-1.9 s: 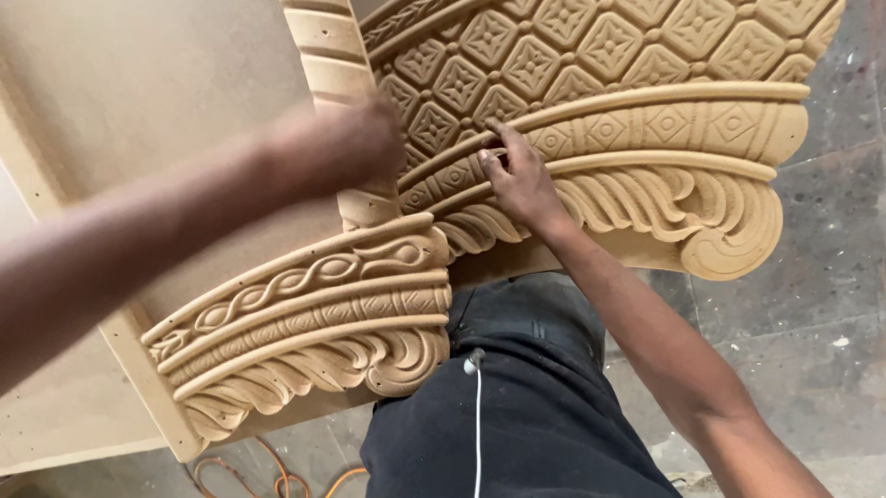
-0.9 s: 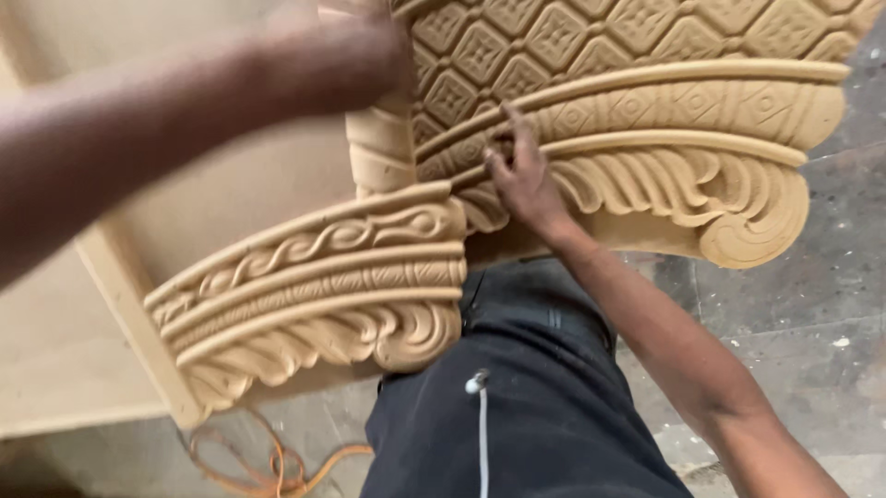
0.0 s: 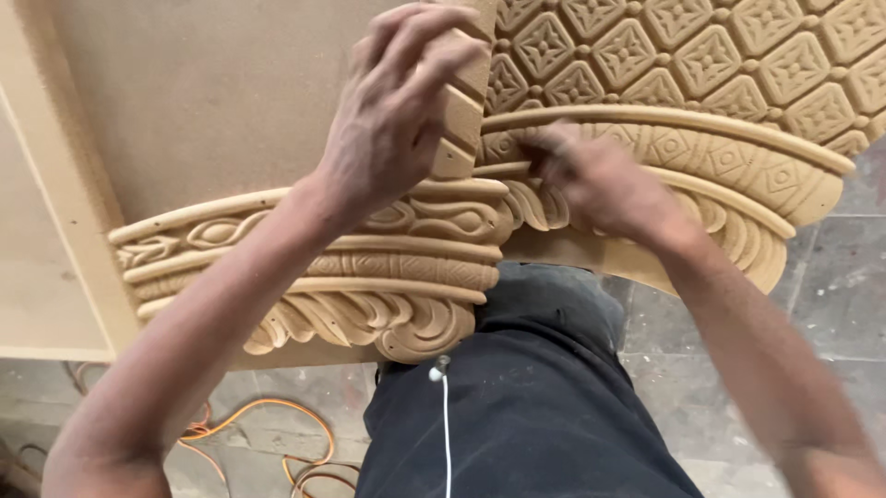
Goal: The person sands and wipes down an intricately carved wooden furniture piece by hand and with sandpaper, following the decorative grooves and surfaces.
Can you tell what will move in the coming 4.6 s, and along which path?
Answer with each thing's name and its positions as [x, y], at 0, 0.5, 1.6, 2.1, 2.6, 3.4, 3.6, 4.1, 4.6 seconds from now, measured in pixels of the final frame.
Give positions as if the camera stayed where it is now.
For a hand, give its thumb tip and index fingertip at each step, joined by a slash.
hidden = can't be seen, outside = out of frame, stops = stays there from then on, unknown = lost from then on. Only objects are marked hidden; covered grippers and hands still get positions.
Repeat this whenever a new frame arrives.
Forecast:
folded piece of brown sandpaper: [537, 149] [489, 194] [510, 201] [504, 223] [512, 210] [507, 256] [511, 211] [591, 277] [573, 258]
left hand: [436, 89]/[493, 66] [447, 107]/[475, 49] [462, 100]/[498, 64] [474, 91]/[505, 70] [504, 111]/[513, 103] [505, 115]/[515, 110] [502, 112]/[518, 106] [526, 121]/[525, 114] [585, 247]/[626, 242]
right hand: [536, 164]/[519, 146] [504, 208]/[492, 178] [550, 231]/[519, 186] [544, 252]/[521, 206] [521, 275]/[530, 210] [526, 291]/[534, 211] [534, 264]/[541, 185] [610, 319]/[583, 250] [590, 204]/[566, 185]

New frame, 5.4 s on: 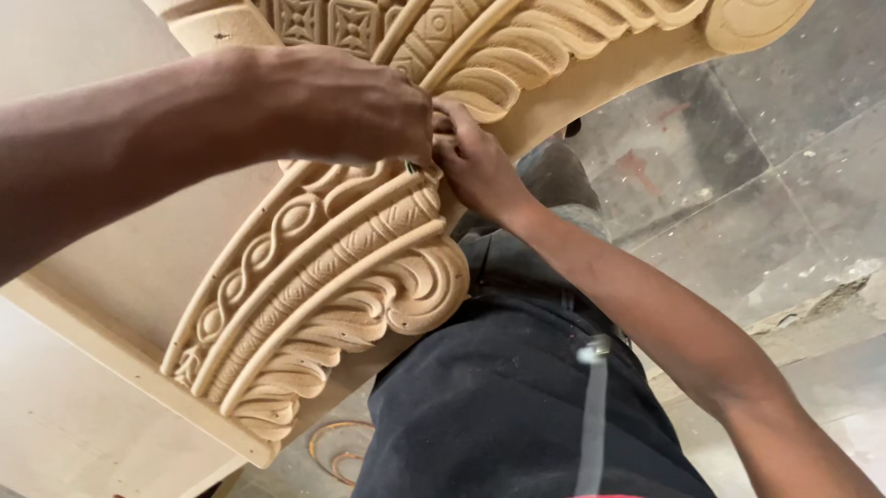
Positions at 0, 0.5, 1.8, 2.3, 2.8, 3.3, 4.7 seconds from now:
folded piece of brown sandpaper: [414, 167] [406, 173] [450, 15] [456, 90] [438, 187] [436, 193] [442, 223]
left hand: [386, 148]/[382, 138] [370, 140]/[361, 127] [389, 99]/[471, 128] [395, 129]/[396, 78] [318, 92]/[332, 66] [323, 89]/[336, 66] [319, 92]/[333, 89]
right hand: [437, 136]/[433, 104] [468, 143]/[474, 109] [454, 169]/[457, 55] [453, 101]/[448, 117] [476, 214]/[459, 196] [462, 238]/[444, 167] [476, 246]/[458, 228]

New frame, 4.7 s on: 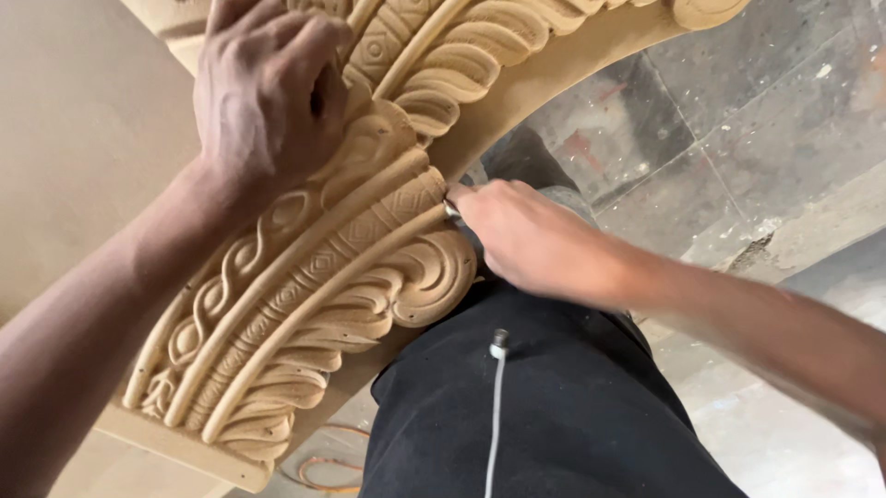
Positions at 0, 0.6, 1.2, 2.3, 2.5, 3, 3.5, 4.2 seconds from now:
folded piece of brown sandpaper: [453, 208] [459, 222] [495, 209] [460, 204] [456, 212] [464, 203] [464, 209] [514, 220]
left hand: [316, 65]/[333, 62] [314, 73]/[340, 57] [309, 90]/[323, 77] [437, 146]/[451, 73] [438, 133]/[447, 66] [428, 121]/[444, 65] [432, 132]/[437, 69] [452, 179]/[459, 129]
right hand: [491, 228]/[470, 211] [489, 254]/[475, 237] [519, 199]/[521, 159] [473, 218]/[459, 175] [471, 215]/[461, 169] [477, 215]/[462, 166] [473, 226]/[464, 173] [493, 231]/[496, 202]

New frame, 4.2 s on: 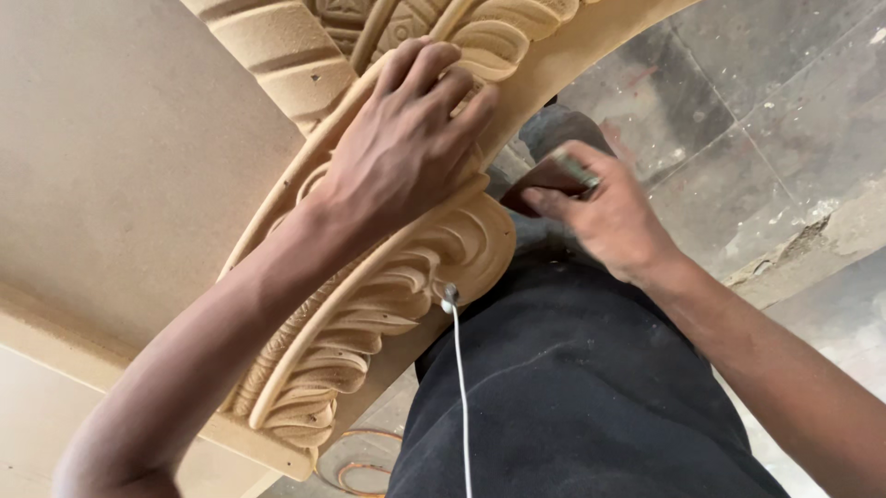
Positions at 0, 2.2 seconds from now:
folded piece of brown sandpaper: [550, 181] [474, 315]
left hand: [484, 139]/[490, 83] [443, 305]/[463, 285]
right hand: [529, 194]/[529, 165] [452, 341]/[479, 269]

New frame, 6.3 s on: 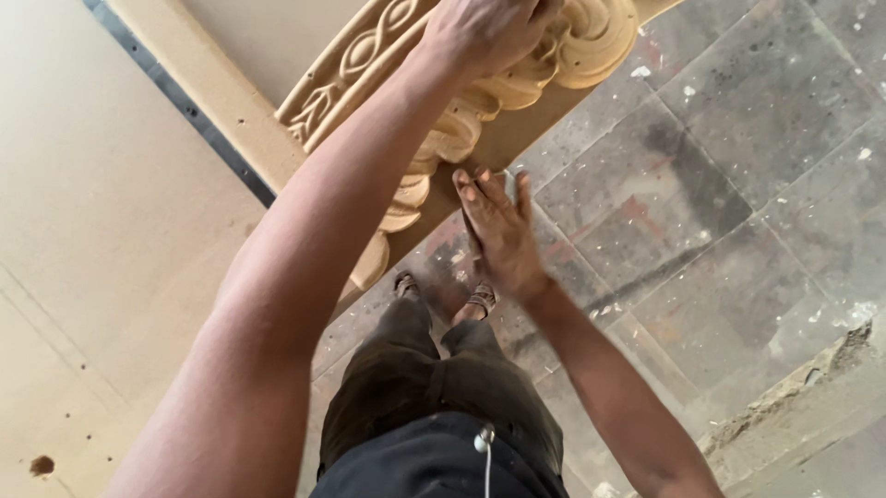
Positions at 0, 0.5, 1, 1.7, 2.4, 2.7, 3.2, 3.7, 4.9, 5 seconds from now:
folded piece of brown sandpaper: [487, 201] [647, 99] outside [337, 164] [487, 57] [455, 87] [391, 188] [508, 72] [425, 115] [358, 196]
right hand: [509, 207]/[490, 156] [636, 119]/[675, 82] [564, 23]/outside outside outside outside outside outside outside outside

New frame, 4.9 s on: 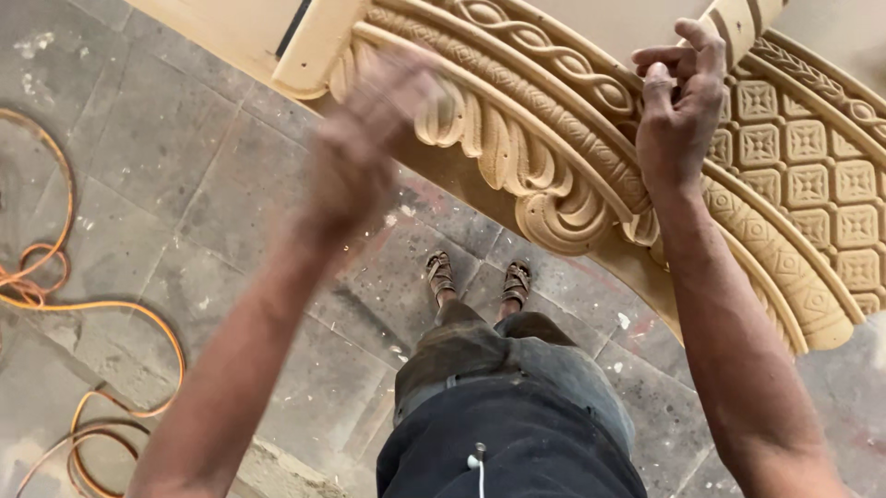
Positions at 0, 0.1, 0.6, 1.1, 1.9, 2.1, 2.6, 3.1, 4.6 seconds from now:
folded piece of brown sandpaper: [413, 76] [319, 35] [453, 95] [540, 305] [662, 233] [687, 161] [739, 10] [700, 56] outside
left hand: [396, 114]/[443, 99] [372, 70]/[407, 60] [489, 126]/[500, 121] [550, 327]/[550, 318] [650, 223]/[661, 217] [681, 79]/[712, 74] outside outside outside
right hand: [661, 77]/[676, 32] [660, 77]/[674, 33] [660, 86]/[671, 40] [673, 68]/[689, 25] [614, 241]/[627, 177] [703, 164]/[701, 110] [729, 38]/[734, 1] [682, 81]/[651, 73] [717, 40]/outside

